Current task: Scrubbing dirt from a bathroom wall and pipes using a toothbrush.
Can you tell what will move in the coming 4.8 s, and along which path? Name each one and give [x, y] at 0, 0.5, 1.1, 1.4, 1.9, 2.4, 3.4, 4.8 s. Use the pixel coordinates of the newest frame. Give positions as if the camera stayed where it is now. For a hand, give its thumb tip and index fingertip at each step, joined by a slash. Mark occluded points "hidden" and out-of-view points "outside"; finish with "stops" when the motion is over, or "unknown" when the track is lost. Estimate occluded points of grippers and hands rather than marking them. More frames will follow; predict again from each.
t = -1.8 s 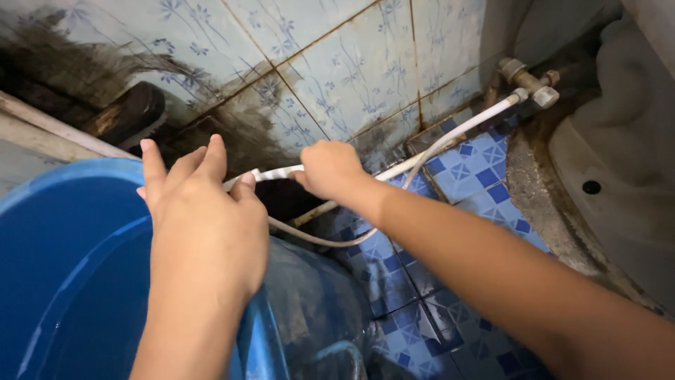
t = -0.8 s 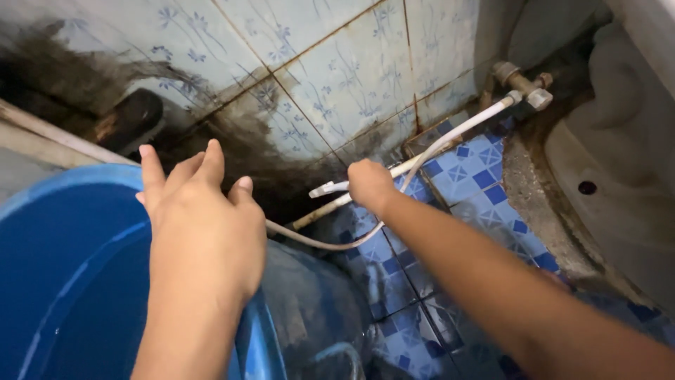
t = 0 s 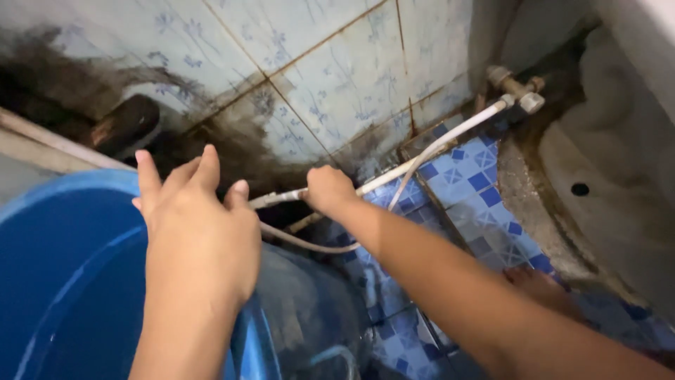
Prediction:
white toothbrush: [287, 196] [320, 182] [338, 186] [309, 196] [289, 204] [302, 201] [310, 190] [352, 175]
left hand: [241, 184]/[211, 150] [237, 181]/[206, 146] [238, 177]/[205, 143] [235, 177]/[206, 146] [234, 175]/[208, 146] [233, 176]/[205, 145] [218, 172]/[215, 142] [215, 169]/[213, 141]
right hand: [302, 194]/[317, 187] [341, 176]/[344, 175] [355, 189]/[355, 190] [332, 197]/[332, 198] [301, 207]/[305, 208] [319, 196]/[320, 199] [331, 189]/[331, 187] [372, 171]/[375, 172]

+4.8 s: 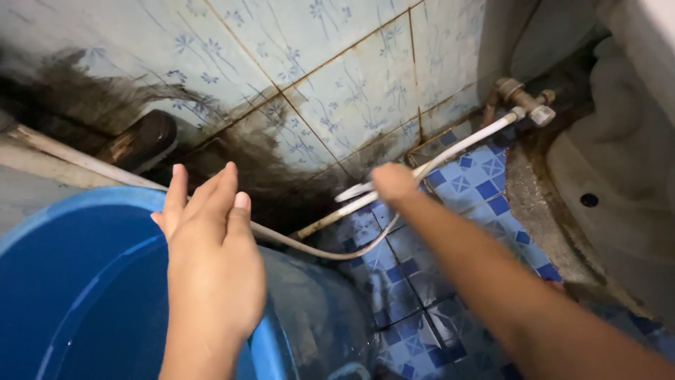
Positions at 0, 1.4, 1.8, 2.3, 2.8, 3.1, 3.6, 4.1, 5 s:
white toothbrush: [362, 189] [376, 178] [291, 201] [354, 190] [364, 185] [318, 195] [360, 183] [345, 187] [344, 194]
right hand: [382, 185]/[384, 186] [394, 176]/[398, 175] [306, 198]/[321, 194] [365, 188]/[375, 184] [377, 180]/[384, 180] [335, 190]/[347, 187] [371, 176]/[384, 171] [357, 182]/[367, 176] [362, 188]/[363, 188]

